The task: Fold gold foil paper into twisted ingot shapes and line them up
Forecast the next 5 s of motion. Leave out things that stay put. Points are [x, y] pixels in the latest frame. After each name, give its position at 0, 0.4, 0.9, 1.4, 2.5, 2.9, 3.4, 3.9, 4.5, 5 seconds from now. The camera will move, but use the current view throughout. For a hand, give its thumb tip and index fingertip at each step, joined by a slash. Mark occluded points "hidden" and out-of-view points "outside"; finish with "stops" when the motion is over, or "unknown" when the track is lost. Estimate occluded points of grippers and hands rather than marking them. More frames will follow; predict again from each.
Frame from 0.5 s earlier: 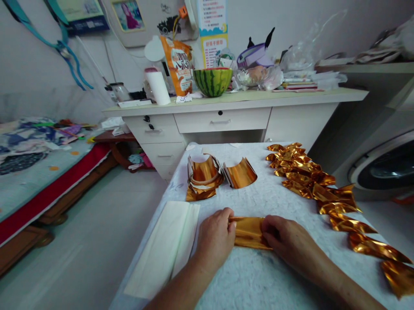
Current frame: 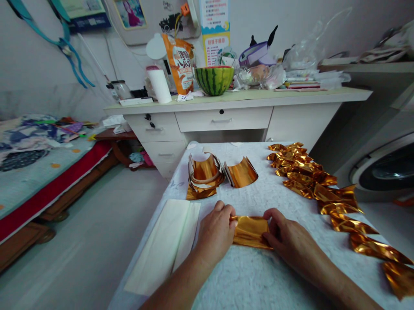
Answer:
left hand: [232, 222]/[235, 220] [233, 224]/[237, 225] [236, 225]/[240, 214] [238, 225]/[242, 220] [236, 225]/[240, 222] [236, 224]/[238, 226] [236, 223]/[238, 226] [234, 221]/[237, 224] [240, 222]/[247, 227] [245, 233]/[245, 226]
right hand: [267, 234]/[264, 225] [268, 228]/[263, 214] [268, 225]/[270, 228] [268, 225]/[272, 230] [269, 223]/[273, 230] [269, 222]/[274, 230] [269, 220]/[271, 228] [268, 219]/[267, 224] [269, 220]/[267, 215] [265, 216]/[265, 226]

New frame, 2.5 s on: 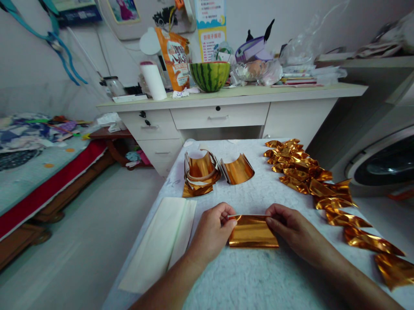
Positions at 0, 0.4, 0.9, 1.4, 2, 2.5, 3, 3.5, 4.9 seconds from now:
gold foil sheet with white backing: [252, 232] [252, 231] [252, 229] [250, 226] [251, 226] [251, 226] [247, 228] [244, 228] [250, 227]
left hand: [233, 222]/[236, 219] [232, 220]/[234, 222] [232, 220]/[235, 222] [230, 218]/[233, 220] [236, 219]/[243, 223] [242, 229]/[242, 223] [242, 230]/[242, 224] [239, 236]/[243, 222] [231, 244]/[243, 223]
right hand: [265, 219]/[269, 225] [265, 218]/[270, 226] [265, 216]/[267, 224] [264, 215]/[264, 220] [265, 216]/[263, 211] [262, 212]/[261, 222] [254, 222]/[251, 230] [249, 230]/[248, 227] [276, 235]/[263, 203]

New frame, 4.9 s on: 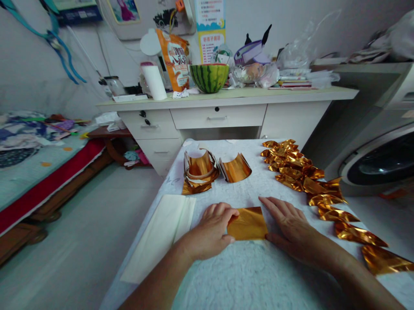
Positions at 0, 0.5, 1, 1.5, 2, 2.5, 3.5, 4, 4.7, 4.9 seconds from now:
gold foil sheet with white backing: [246, 223] [245, 223] [246, 223] [242, 223] [245, 224] [246, 223] [246, 218] [245, 214] stops
left hand: [229, 239]/[240, 219] [234, 247]/[241, 222] [242, 237]/[241, 239] [236, 238]/[232, 235] [232, 237]/[232, 235] [230, 237]/[232, 236] [234, 231]/[237, 234] [236, 227]/[238, 231] [233, 219]/[235, 226] [232, 219]/[233, 225]
right hand: [271, 230]/[260, 200] [265, 240]/[258, 235] [255, 231]/[254, 234] [252, 235]/[250, 230] [270, 231]/[251, 224] [266, 239]/[260, 235] [260, 227]/[256, 233] [262, 224]/[258, 230] [260, 215]/[261, 223] [259, 214]/[261, 222]

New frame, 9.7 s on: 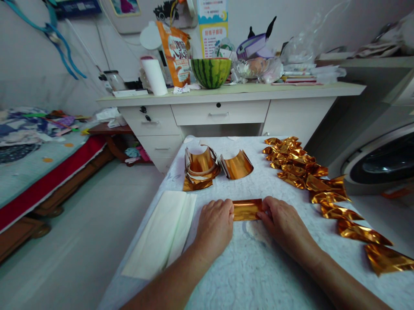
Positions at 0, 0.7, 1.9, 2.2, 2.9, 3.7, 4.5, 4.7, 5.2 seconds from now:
left hand: [230, 215]/[231, 216] [231, 216]/[237, 218] [230, 218]/[235, 217] [228, 218]/[235, 219] [230, 217]/[236, 219] [234, 229]/[236, 231] [235, 219]/[230, 197] [234, 222]/[237, 214] [236, 213]/[237, 215]
right hand: [262, 212]/[263, 213] [251, 213]/[253, 215] [244, 215]/[253, 211] [253, 215]/[259, 209] [268, 209]/[270, 209] [259, 218]/[250, 219] [266, 212]/[266, 199] [264, 222]/[258, 202] [264, 213]/[259, 210]

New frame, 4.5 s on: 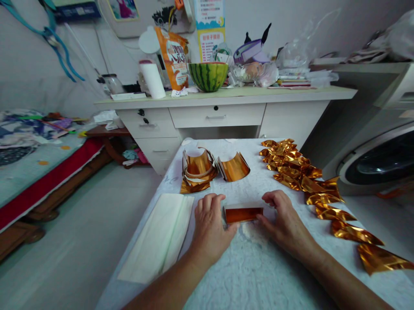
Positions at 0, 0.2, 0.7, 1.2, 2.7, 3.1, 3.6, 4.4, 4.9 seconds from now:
gold foil sheet with white backing: [244, 211] [246, 216] [247, 209] [248, 204] [245, 208] [245, 214] [244, 221] stops
left hand: [232, 222]/[226, 199] [231, 224]/[233, 216] [233, 215]/[234, 217] [232, 215]/[230, 202] [231, 206]/[233, 207] [229, 211]/[223, 199] [226, 219]/[230, 218] [235, 226]/[248, 221] [234, 228]/[249, 222]
right hand: [262, 214]/[262, 201] [260, 224]/[255, 204] [260, 214]/[256, 212] [264, 207]/[263, 213] [264, 204]/[266, 196] [257, 205]/[262, 200] [260, 214]/[253, 213] [271, 232]/[251, 215] [262, 231]/[252, 231]

